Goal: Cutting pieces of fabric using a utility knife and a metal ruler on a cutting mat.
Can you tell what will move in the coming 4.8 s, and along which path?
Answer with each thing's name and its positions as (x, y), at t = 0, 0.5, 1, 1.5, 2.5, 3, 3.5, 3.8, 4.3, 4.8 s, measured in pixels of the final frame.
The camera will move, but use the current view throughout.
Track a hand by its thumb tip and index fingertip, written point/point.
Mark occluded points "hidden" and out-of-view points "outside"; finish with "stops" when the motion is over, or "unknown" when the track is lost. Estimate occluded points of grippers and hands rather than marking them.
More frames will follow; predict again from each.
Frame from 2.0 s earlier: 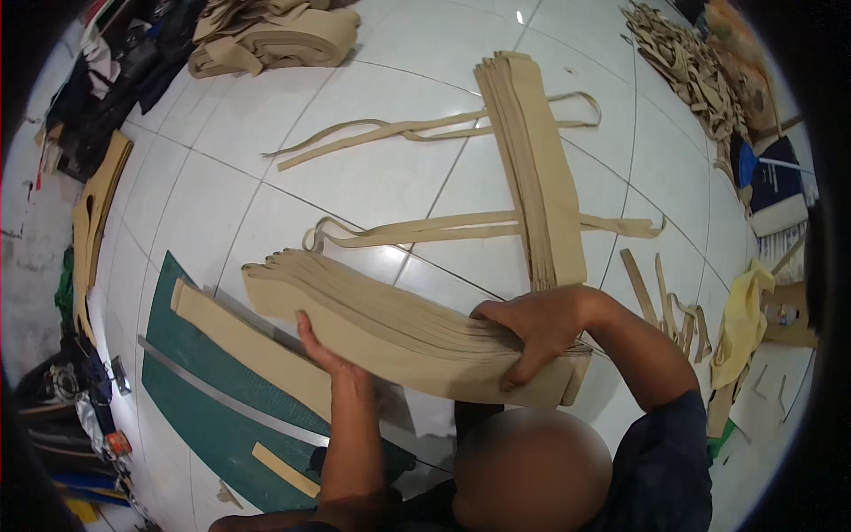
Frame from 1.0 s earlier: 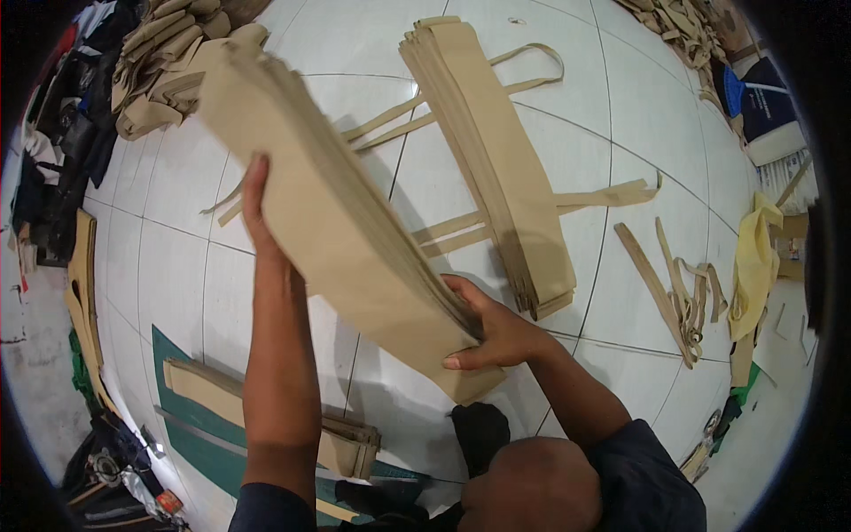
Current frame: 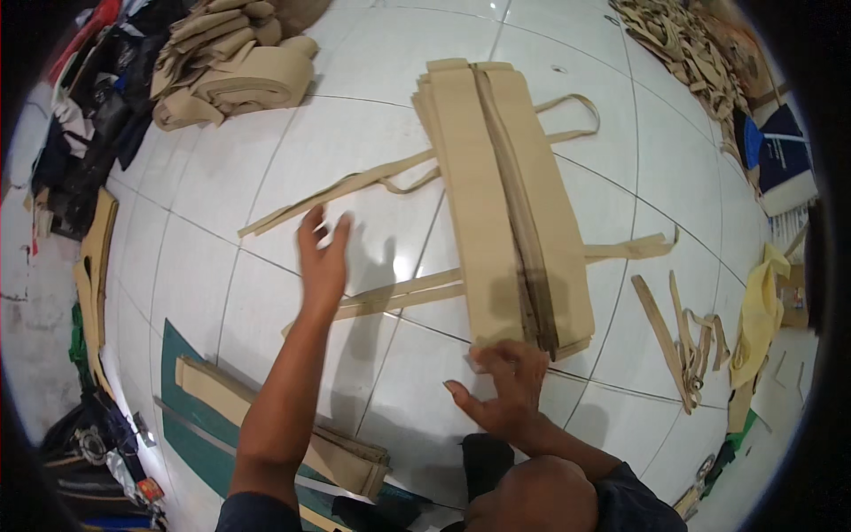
stack of long beige fabric strips: (237, 399) (270, 435) (273, 418) (295, 430) (379, 252) (423, 230) (436, 232) (426, 219) (427, 220) (431, 212)
stack of long beige fabric strips: (545, 206) (545, 206) (545, 206) (545, 206) (545, 206) (545, 206) (532, 200) (524, 197) stops
left hand: (342, 219)/(318, 207) (238, 435)/(240, 442) (284, 430)/(301, 415) (262, 435)/(289, 410) (317, 117)/(355, 108) (353, 221)/(356, 220) (451, 315)/(438, 301) (451, 307)/(428, 299) (434, 200)/(414, 214) (444, 214)/(408, 228)
right hand: (459, 383)/(481, 349) (337, 445)/(345, 409) (323, 454)/(338, 438) (331, 470)/(334, 449) (436, 395)/(462, 309) (615, 295)/(613, 281) (544, 299)/(547, 276) (548, 281)/(559, 255) (513, 109)/(496, 140) (518, 116)/(517, 144)

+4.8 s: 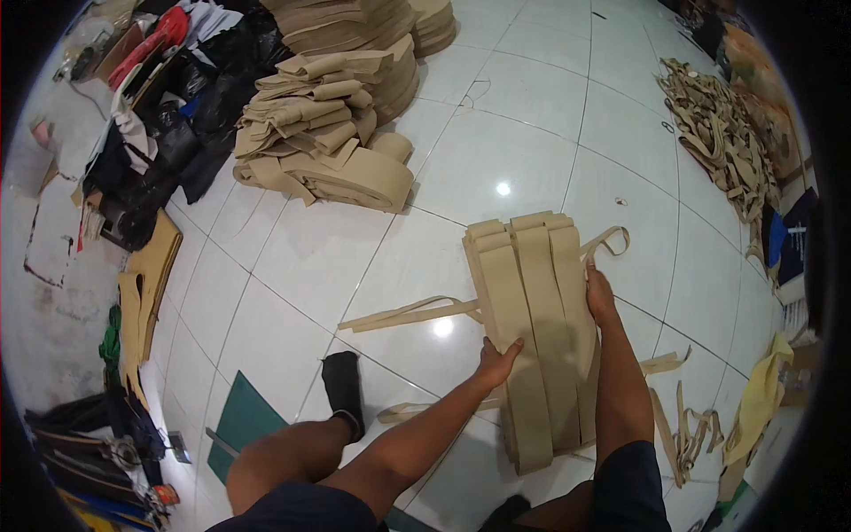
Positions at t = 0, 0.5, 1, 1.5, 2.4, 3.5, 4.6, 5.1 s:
stack of wide curved beige fabric pieces: hidden hidden (368, 56) (373, 68) outside hidden (556, 331) (556, 331)
doubled beige fabric tie strip: (406, 412) (406, 412) (406, 412) (406, 412) (406, 412) (406, 412) (406, 412) (623, 374)
left hand: (519, 337)/(484, 335) (325, 337)/(336, 349) (199, 473)/(206, 487) (221, 489)/(237, 506) (199, 464)/(215, 482) (454, 189)/(555, 307) (456, 409)/(463, 386) (464, 389)/(474, 377)
right hand: (586, 260)/(580, 274) (560, 245)/(565, 265) (398, 65)/(415, 93) (392, 70)/(414, 99) outside unknown

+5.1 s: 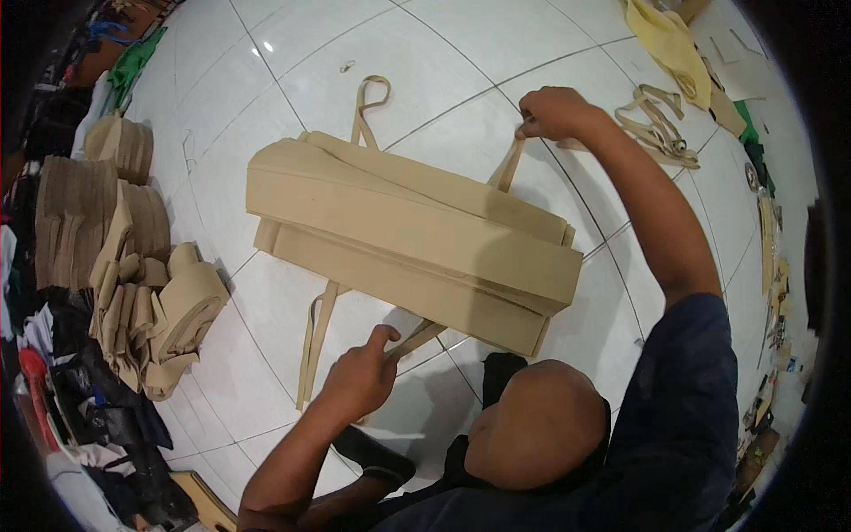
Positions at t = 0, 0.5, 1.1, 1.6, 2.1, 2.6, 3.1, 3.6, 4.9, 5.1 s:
doubled beige fabric tie strip: (508, 166) (439, 279) (471, 239) (458, 232) (458, 282) (472, 264) (475, 260) (468, 282) (430, 329) (417, 330)
left hand: (394, 361)/(390, 342) (445, 262)/(462, 293) (478, 256)/(456, 284) (443, 259)/(426, 273) (470, 311)/(457, 304) (455, 287)/(454, 288) (465, 293)/(462, 305) (444, 325)/(423, 324) (443, 331)/(442, 327) (434, 329)/(430, 327)
right hand: (523, 133)/(533, 121) (476, 273)/(476, 245) (479, 336)/(487, 298) (459, 331)/(464, 328) (459, 277)/(452, 265) (448, 273)/(468, 248) (486, 309)/(489, 288) (490, 293)/(515, 278) (430, 320)/(416, 311) (451, 329)/(410, 320)

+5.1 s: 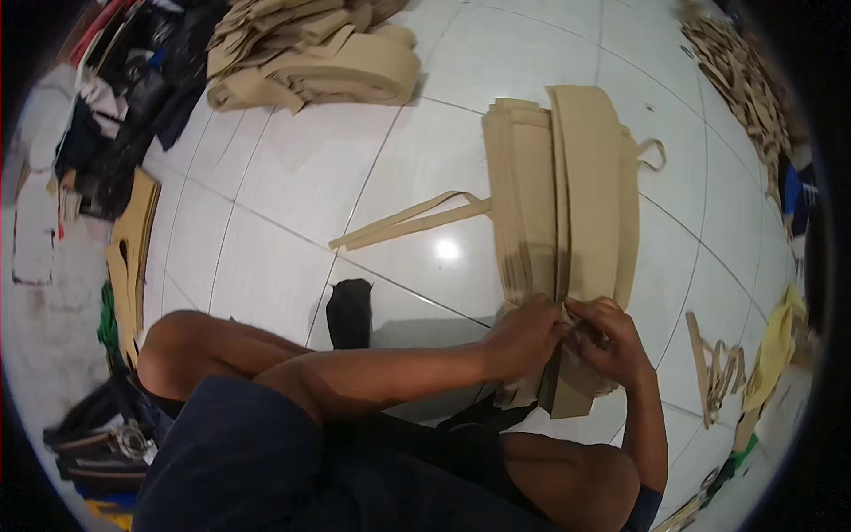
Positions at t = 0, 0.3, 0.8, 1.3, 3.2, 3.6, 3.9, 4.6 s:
doubled beige fabric tie strip: (565, 314) (564, 320) (566, 321) (579, 327) (560, 336) stops
looped beige fabric tie strip: (432, 215) (432, 215) (432, 215) (432, 215) (432, 215) (454, 217) (454, 196) (575, 214)
left hand: (565, 325)/(555, 319) (564, 336)/(552, 325) (565, 328)/(560, 315) (575, 333)/(573, 340) (459, 232)/(432, 184) (407, 234)/(400, 229) (395, 199)/(373, 208) (585, 195)/(578, 217)
right hand: (576, 338)/(568, 303) (574, 339)/(564, 310) (577, 334)/(582, 316) (577, 347)/(588, 335) (671, 218)/(671, 198) (652, 206)/(651, 193) (670, 217)/(676, 216) (623, 177)/(630, 162)

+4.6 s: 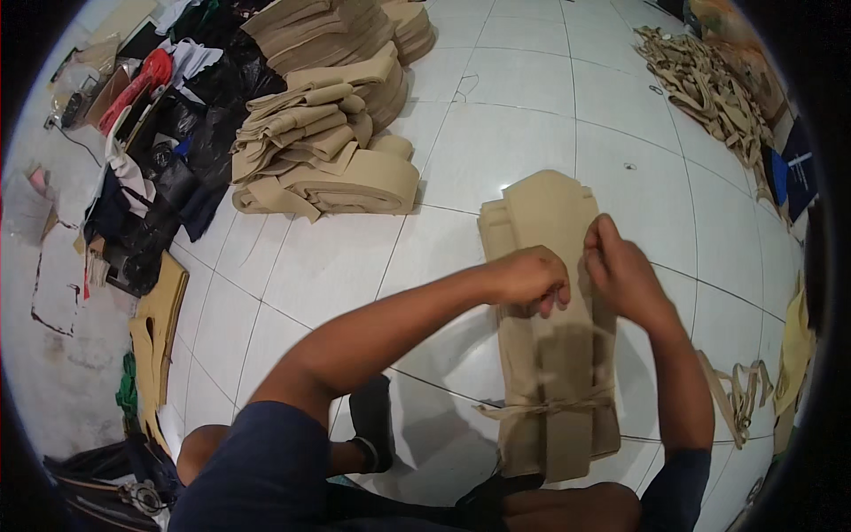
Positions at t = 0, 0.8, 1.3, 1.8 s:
looped beige fabric tie strip: (558, 295) (568, 286) (543, 274) (566, 277)
left hand: (561, 279)/(560, 298) (580, 281)/(567, 286) (554, 254)/(550, 267) (554, 277)/(545, 280)
right hand: (594, 253)/(598, 237) (555, 291)/(555, 286) (558, 294)/(560, 302) (575, 294)/(573, 298)

